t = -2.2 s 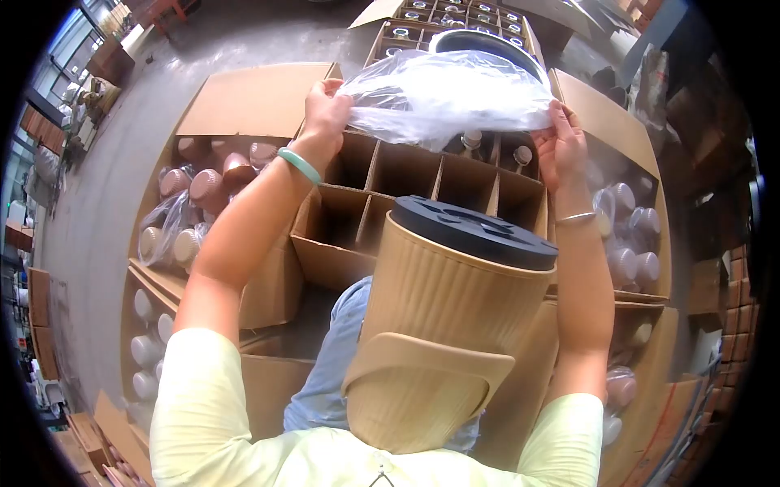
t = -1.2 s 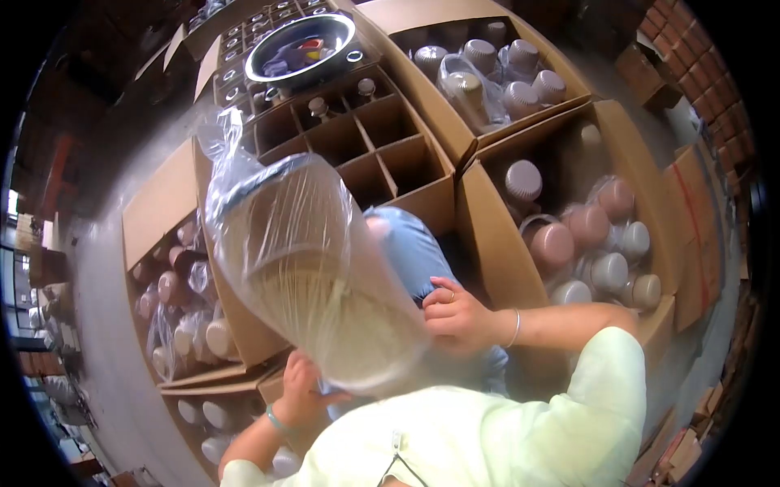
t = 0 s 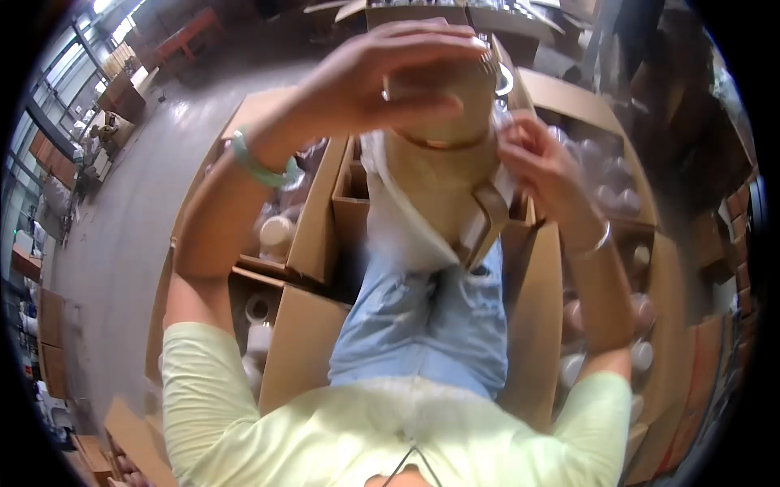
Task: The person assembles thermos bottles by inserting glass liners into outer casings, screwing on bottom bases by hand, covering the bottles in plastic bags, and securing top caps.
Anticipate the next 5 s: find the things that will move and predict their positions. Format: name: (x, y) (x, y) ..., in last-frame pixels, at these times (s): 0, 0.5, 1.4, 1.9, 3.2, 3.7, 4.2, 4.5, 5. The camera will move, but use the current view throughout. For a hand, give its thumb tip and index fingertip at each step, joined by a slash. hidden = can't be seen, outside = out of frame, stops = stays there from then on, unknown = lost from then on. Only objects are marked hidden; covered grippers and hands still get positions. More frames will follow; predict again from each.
beige ribbed thermos: (441, 158) (462, 167) (561, 202) (640, 326) (627, 368) (666, 303) (608, 177) (607, 201) (604, 185)
clear plastic bag: (420, 213) (438, 217) (607, 197) (640, 327) (622, 369) (666, 302) (616, 177) (613, 198) (606, 190)
mauve ribbed thermos casing: (601, 202) (601, 202) (601, 202) (601, 202) (580, 219) (593, 121) (443, 108) (424, 106) (393, 88)
clear plastic bag: hidden hidden hidden (603, 198) (574, 228) (604, 145) (454, 139) (437, 139) (408, 99)
left hand: (450, 105)/(478, 51) (491, 104)/(513, 67) (593, 166)/(625, 105) (594, 193)/(605, 160) (588, 198)/(589, 200) (591, 105)/(596, 105) (400, 99)/(403, 94) (377, 126)/(379, 111) (434, 160)/(431, 143)
right hand: (503, 149)/(501, 131) (507, 266)/(513, 273) (563, 224)/(571, 212) (645, 340)/(652, 340) (647, 357)/(652, 357) (685, 295)/(689, 295) (626, 199)/(629, 191) (624, 201)/(626, 201) (432, 141)/(422, 111)

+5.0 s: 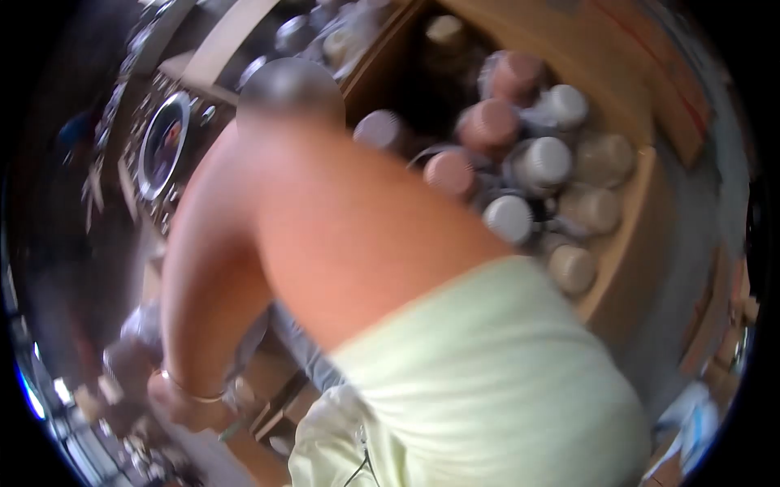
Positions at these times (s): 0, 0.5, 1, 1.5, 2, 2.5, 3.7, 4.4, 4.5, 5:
mauve ribbed thermos casing: (144, 347) (172, 364) (187, 436) (185, 403) (176, 405) (177, 384) (164, 415) (163, 393) (167, 394) (176, 377)
clear plastic bag: (152, 329) (199, 347) (216, 471) (223, 432) (206, 415) (212, 410) (207, 426) (198, 447) (199, 446) (215, 422)
left hand: (206, 307)/(195, 291) (232, 390)/(213, 380) (204, 441)/(172, 415) (185, 384)/(181, 392) (202, 371)/(195, 380) (243, 399)/(221, 403) (160, 420)/(112, 408) (207, 405)/(127, 390) (222, 399)/(142, 377) (234, 396)/(218, 403)
right hand: (177, 382)/(158, 370) (222, 473)/(183, 467) (186, 439)/(114, 405) (180, 402)/(120, 387) (174, 415)/(142, 436) (170, 397)/(115, 374) (180, 350)/(167, 334) (165, 409)/(110, 385) (168, 405)/(112, 387) (168, 398)/(111, 385)

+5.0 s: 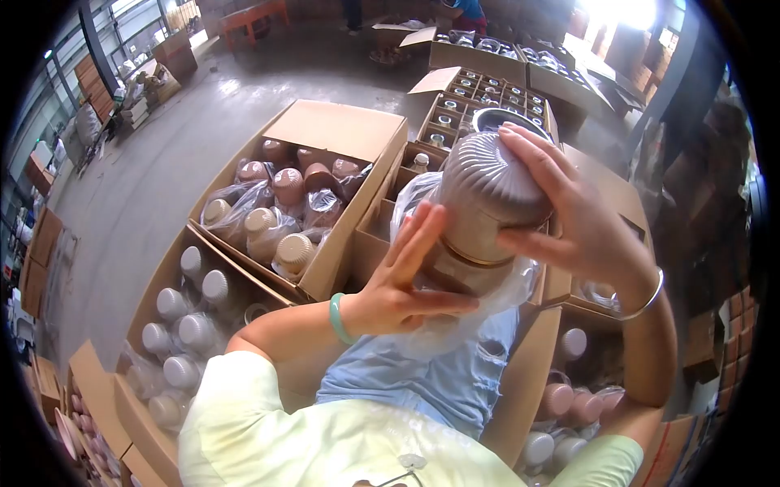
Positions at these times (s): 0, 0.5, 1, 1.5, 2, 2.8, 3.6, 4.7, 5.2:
mauve ribbed thermos casing: (473, 231) (479, 250) (478, 248) (485, 262) (479, 237) (496, 289) (469, 292) stops
clear plastic bag: (451, 304) (459, 317) (441, 299) (442, 317) (436, 291) (474, 194) (423, 235) (515, 219) (515, 219)
black round thermos base: hidden hidden hidden hidden hidden (471, 183) (488, 199) stops
left hand: (440, 307)/(472, 304) (457, 324)/(461, 242) (447, 348)/(446, 350) (407, 359)/(423, 320) (439, 340)/(455, 328) (459, 175)/(484, 184) (438, 207)/(450, 218) (409, 152)/(432, 155) (410, 132)/(428, 131)
right hand: (508, 243)/(510, 136) (551, 253)/(481, 165) (518, 244)/(516, 144) (548, 285)/(517, 179) (514, 219)/(502, 130) (462, 412)/(438, 408) (476, 222)/(465, 214) (565, 176)/(566, 160) (599, 188)/(602, 157)

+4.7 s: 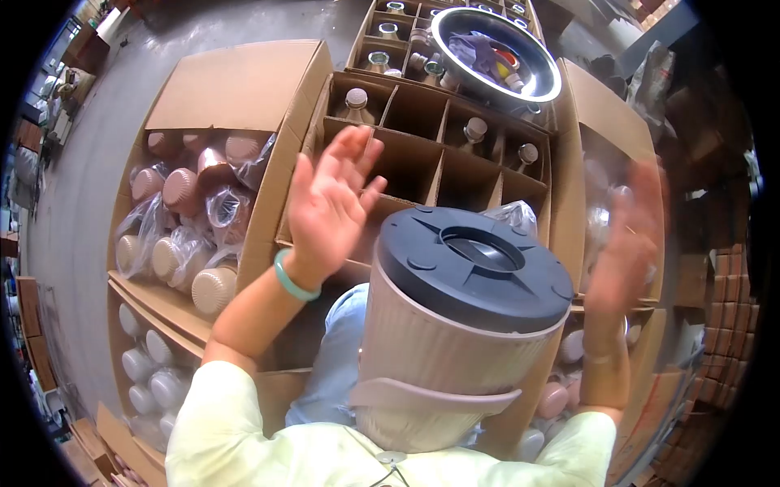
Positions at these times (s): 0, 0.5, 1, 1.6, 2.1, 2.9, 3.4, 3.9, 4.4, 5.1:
mauve ribbed thermos casing: (448, 347) (448, 347) (448, 347) (455, 359) (451, 330) stops
black round thermos base: (475, 262) (475, 262) (475, 262) (524, 299) (527, 235) (520, 243) (522, 234) (492, 184) stops
silvered glass liner: (355, 110) (355, 110) (355, 110) (355, 110) (355, 110) (355, 110) (355, 110) (355, 110) (353, 117) (613, 119)
left hand: (297, 151)/(355, 128) (256, 153)/(331, 92) unknown
right hand: (647, 233)/(646, 174) (703, 344)/(714, 214) (615, 226)/(579, 192) (594, 304)/(532, 252) (501, 152)/(471, 145) (523, 152)/(503, 146) (515, 155)/(499, 149) (527, 177)/(507, 182) (516, 234)/(538, 217) (637, 202)/(625, 152)

